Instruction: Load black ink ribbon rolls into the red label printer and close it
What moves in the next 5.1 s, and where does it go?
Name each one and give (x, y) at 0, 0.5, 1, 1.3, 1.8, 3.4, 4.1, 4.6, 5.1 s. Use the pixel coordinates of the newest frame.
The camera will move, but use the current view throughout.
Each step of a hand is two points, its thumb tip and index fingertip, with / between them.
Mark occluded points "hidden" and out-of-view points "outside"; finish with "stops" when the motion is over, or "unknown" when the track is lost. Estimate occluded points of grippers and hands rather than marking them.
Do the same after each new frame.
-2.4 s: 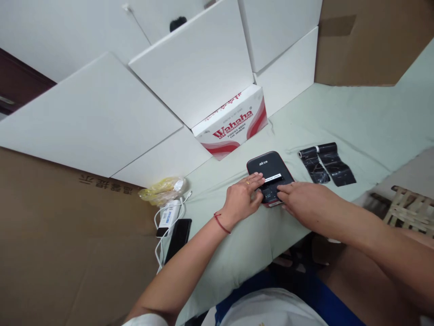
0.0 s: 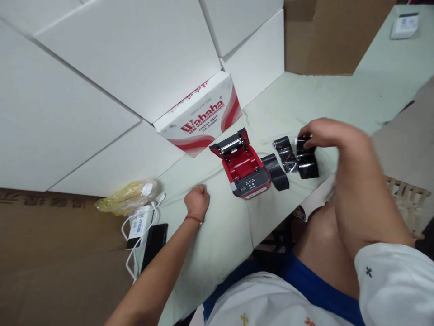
black ink ribbon roll: (307, 154) (254, 177) (240, 176) (238, 167) (238, 169) (245, 183) (243, 186) (240, 169) (259, 162)
left hand: (201, 193)/(206, 194) (201, 193)/(206, 194) (202, 194)/(207, 194) (202, 193)/(208, 194) (202, 194)/(208, 194) (229, 182)/(239, 171) (233, 186)/(215, 159) (221, 191)/(218, 183) (216, 215)/(218, 215)
right hand: (308, 146)/(300, 143) (253, 164)/(245, 164) (233, 161)/(233, 163) (242, 163)/(234, 160) (240, 161)/(233, 160) (272, 193)/(269, 199) (262, 184)/(262, 193) (246, 160)/(244, 162) (261, 155)/(250, 153)

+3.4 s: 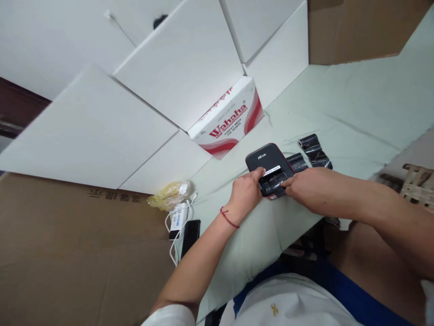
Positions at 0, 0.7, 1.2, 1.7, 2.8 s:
black ink ribbon roll: (273, 183) (271, 185) (267, 169) (290, 161) hidden
left hand: (255, 182)/(264, 171) (259, 186)/(240, 160) (248, 191)/(244, 183) (243, 214)/(245, 214) (245, 206)/(256, 208)
right hand: (301, 193)/(298, 200) (290, 184)/(291, 193) (270, 160)/(268, 162) (288, 154)/(276, 152) unknown

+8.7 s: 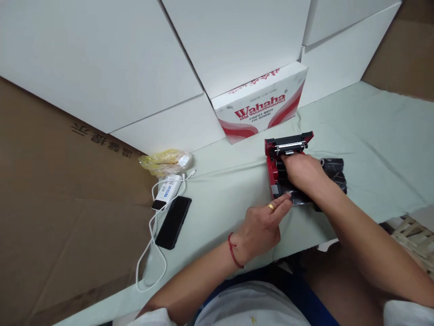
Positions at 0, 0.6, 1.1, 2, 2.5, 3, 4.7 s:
red and black label printer: (285, 170) (291, 174) (291, 175) (293, 179) (289, 172) stops
black ink ribbon roll: (334, 171) (334, 171) (334, 171) (334, 171) (334, 171) (334, 171) (284, 178)
black ink ribbon roll: (288, 177) (292, 182) (294, 193) (291, 184) (290, 180) (291, 177) (363, 178)
left hand: (269, 222)/(293, 204) (270, 224)/(287, 221) (270, 224)/(286, 224) (278, 196)/(267, 177) (273, 191)/(264, 183) (226, 183)/(231, 186) (226, 182)/(230, 184)
right hand: (288, 165)/(282, 162) (292, 153)/(286, 140) (312, 183)/(299, 181) (307, 208)/(295, 213) (294, 171)/(286, 173) (295, 175)/(289, 171) (292, 173)/(283, 168)

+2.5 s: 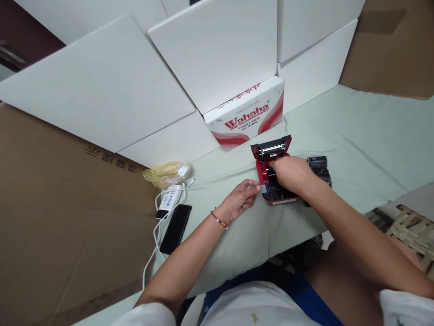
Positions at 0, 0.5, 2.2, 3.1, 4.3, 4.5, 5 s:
black ink ribbon roll: (319, 167) (319, 167) (274, 178) stops
black ink ribbon roll: (275, 178) (275, 176) (332, 170) stops
left hand: (262, 190)/(255, 185) (223, 188)/(228, 191) stops
right hand: (280, 171)/(274, 173) (280, 174)/(276, 171) (278, 173)/(272, 169) (292, 175)/(274, 173) (278, 162)/(272, 163) (277, 162)/(273, 163) (280, 169)/(276, 172)

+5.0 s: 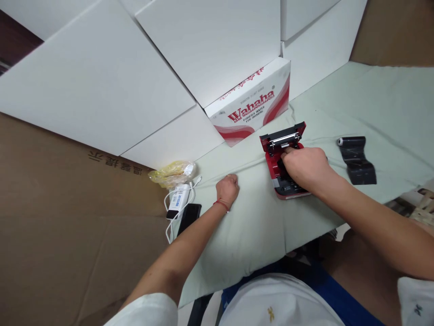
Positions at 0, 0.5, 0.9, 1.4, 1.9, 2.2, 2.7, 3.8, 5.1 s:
black ink ribbon roll: (287, 167) (286, 164) (299, 171) (288, 170) (287, 166) (287, 166) (286, 166) hidden (286, 163)
left hand: (231, 183)/(236, 185) (232, 183)/(236, 185) (232, 183)/(236, 185) (232, 183)/(236, 184) (232, 183)/(236, 184) (232, 183)/(236, 185) (232, 183)/(236, 184) (232, 184)/(237, 185) (266, 172)/(278, 169)
right hand: (293, 160)/(287, 164) (287, 158)/(281, 155) (304, 168)/(293, 164) (295, 164)/(289, 161) (293, 156)/(285, 154) (293, 157)/(285, 155) (290, 159)/(286, 157) unknown

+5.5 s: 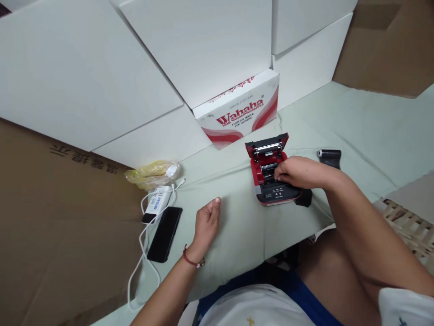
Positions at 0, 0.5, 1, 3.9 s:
red and black label printer: (273, 172) (273, 172) (271, 172) (264, 175)
left hand: (218, 199)/(214, 218) (224, 170)/(228, 168) (255, 138)/(261, 136) (216, 185)/(220, 185)
right hand: (281, 178)/(278, 185) (286, 193)/(276, 191) (287, 203)/(280, 197) unknown

